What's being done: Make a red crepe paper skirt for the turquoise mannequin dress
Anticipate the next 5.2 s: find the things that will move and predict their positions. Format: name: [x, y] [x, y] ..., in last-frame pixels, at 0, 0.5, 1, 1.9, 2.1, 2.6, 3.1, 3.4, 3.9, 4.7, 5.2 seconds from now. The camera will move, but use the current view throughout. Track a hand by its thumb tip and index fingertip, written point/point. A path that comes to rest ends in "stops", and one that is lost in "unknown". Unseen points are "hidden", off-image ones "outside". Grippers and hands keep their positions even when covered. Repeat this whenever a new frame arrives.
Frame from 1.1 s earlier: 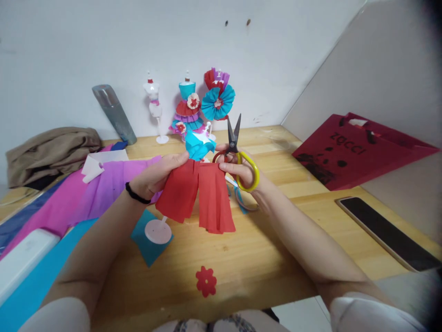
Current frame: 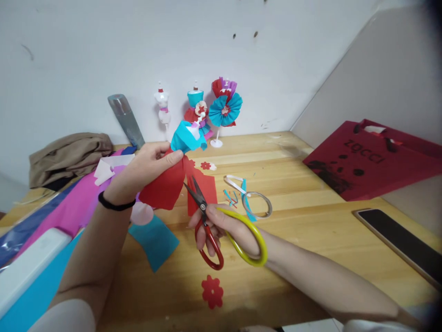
mannequin with turquoise bodice and red skirt: [175, 162] [182, 165] [190, 166] stops
scissors with red and yellow handles: [211, 219] [210, 210] [213, 205] [216, 202] stops
pleated red crepe paper piece: [203, 189] [206, 189] [213, 183] [218, 177] [218, 177] [215, 176] stops
left hand: [185, 153]/[178, 164] [193, 154]/[185, 167] [198, 154]/[196, 171] [200, 151]/[187, 166] [201, 151]/[189, 166] [202, 152]/[190, 166] [201, 151]/[187, 166] [196, 149]/[187, 167] [201, 149]/[190, 166] [204, 155]/[193, 167] [201, 154]/[189, 167]
right hand: [202, 202]/[192, 228] [200, 203]/[195, 219] [201, 196]/[196, 205] [207, 194]/[204, 206] [205, 194]/[203, 205] [197, 196]/[203, 203] [199, 195]/[203, 206] [207, 194]/[203, 206] [206, 194]/[203, 205] [204, 192]/[205, 204] [200, 194]/[206, 203]

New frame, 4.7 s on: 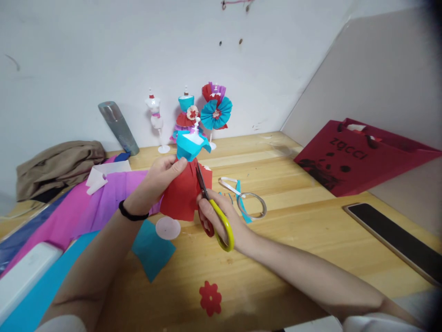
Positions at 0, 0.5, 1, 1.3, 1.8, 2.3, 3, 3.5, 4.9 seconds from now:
mannequin with turquoise bodice and red skirt: [184, 170] [184, 170] [172, 169] [172, 169] [174, 170] [177, 171] [181, 172] [171, 167] [169, 164]
scissors with red and yellow handles: [209, 205] [211, 204] [213, 203] [212, 207] [211, 209] [209, 208] [210, 207] [220, 194] [210, 241]
pleated red crepe paper piece: [207, 178] [206, 177] [195, 193] [195, 193] [194, 196] [196, 196] [195, 196] [202, 179] [209, 198]
left hand: [195, 160]/[186, 172] [192, 160]/[182, 172] [169, 151]/[180, 166] [167, 152]/[175, 158] [173, 151]/[185, 161] [176, 155]/[187, 169] [180, 157]/[186, 174] [169, 144]/[185, 159] [158, 146]/[180, 151]
right hand: [196, 197]/[199, 209] [193, 199]/[201, 208] [202, 196]/[203, 211] [203, 199]/[203, 213] [202, 201]/[197, 215] [203, 199]/[195, 214] [201, 198]/[196, 213] [214, 182]/[206, 197] [201, 190]/[206, 191]

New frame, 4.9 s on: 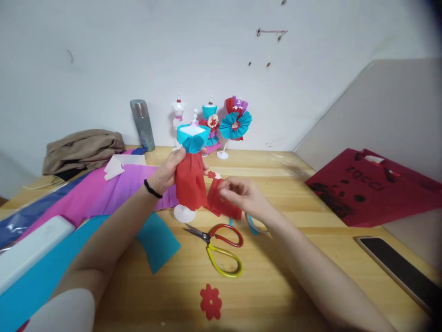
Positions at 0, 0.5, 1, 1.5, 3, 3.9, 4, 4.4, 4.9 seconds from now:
mannequin with turquoise bodice and red skirt: [191, 161] [199, 168] [209, 174] [228, 157] [253, 148] [248, 153] [245, 154] [243, 156] [237, 163]
left hand: [186, 143]/[201, 152] [194, 159]/[206, 157] [214, 178]/[219, 161] [195, 151]/[199, 163] [220, 177]/[211, 180] [218, 174]/[211, 183] [214, 172]/[209, 180] [217, 184]/[213, 191] [223, 176]/[218, 145]
right hand: [216, 191]/[219, 194] [196, 166]/[193, 159] [206, 165]/[205, 162] [229, 146]/[231, 149] [266, 128]/[254, 137] [257, 132]/[251, 138] [252, 133]/[248, 140] [248, 137]/[249, 139] [236, 141]/[236, 143]

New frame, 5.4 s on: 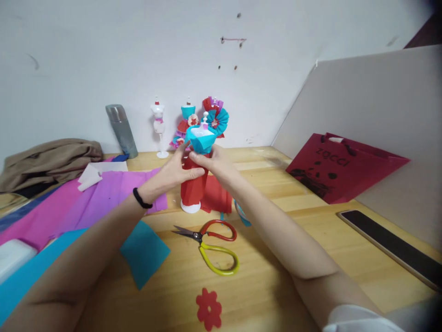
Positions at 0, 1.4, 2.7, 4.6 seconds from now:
left hand: [206, 171]/[201, 145] [203, 174]/[201, 159] [195, 154]/[196, 150] [195, 155]/[187, 156]
right hand: [185, 153]/[189, 151] [187, 171]/[188, 158] unknown

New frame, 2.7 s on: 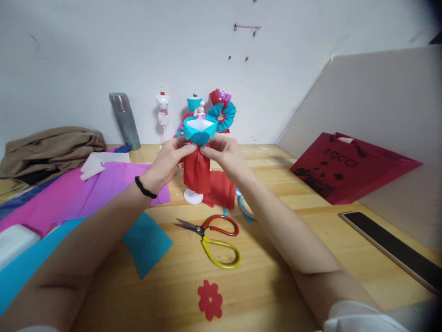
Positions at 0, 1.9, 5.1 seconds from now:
mannequin with turquoise bodice and red skirt: [198, 153] [199, 151] [171, 144]
left hand: [203, 146]/[203, 143] [203, 147]/[193, 148] [180, 135]/[176, 140]

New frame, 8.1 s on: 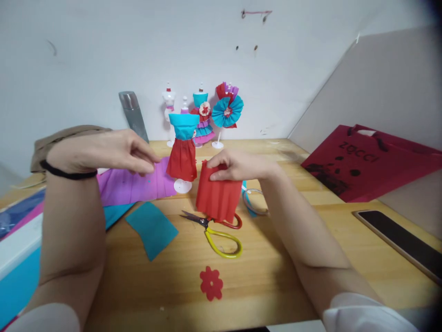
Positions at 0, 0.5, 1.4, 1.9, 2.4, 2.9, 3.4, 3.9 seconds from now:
mannequin with turquoise bodice and red skirt: [183, 148] [183, 148] [183, 148] [182, 144] [167, 139] [169, 143] [169, 148] [171, 147]
pleated red crepe paper piece: [219, 193] [184, 197] [144, 166] stops
left hand: [152, 160]/[154, 154] [176, 192]/[160, 191] [151, 154]/[148, 142] [193, 143]/[191, 145] [170, 120]/[172, 130] [169, 123]/[172, 130] [173, 130]/[171, 137] [178, 132]/[175, 140]
right hand: [211, 179]/[220, 183] [182, 178]/[183, 187] [203, 157]/[203, 166] [204, 160]/[202, 166] [207, 165]/[206, 172] [202, 165]/[208, 175] [200, 174]/[206, 182] [197, 181]/[203, 188]

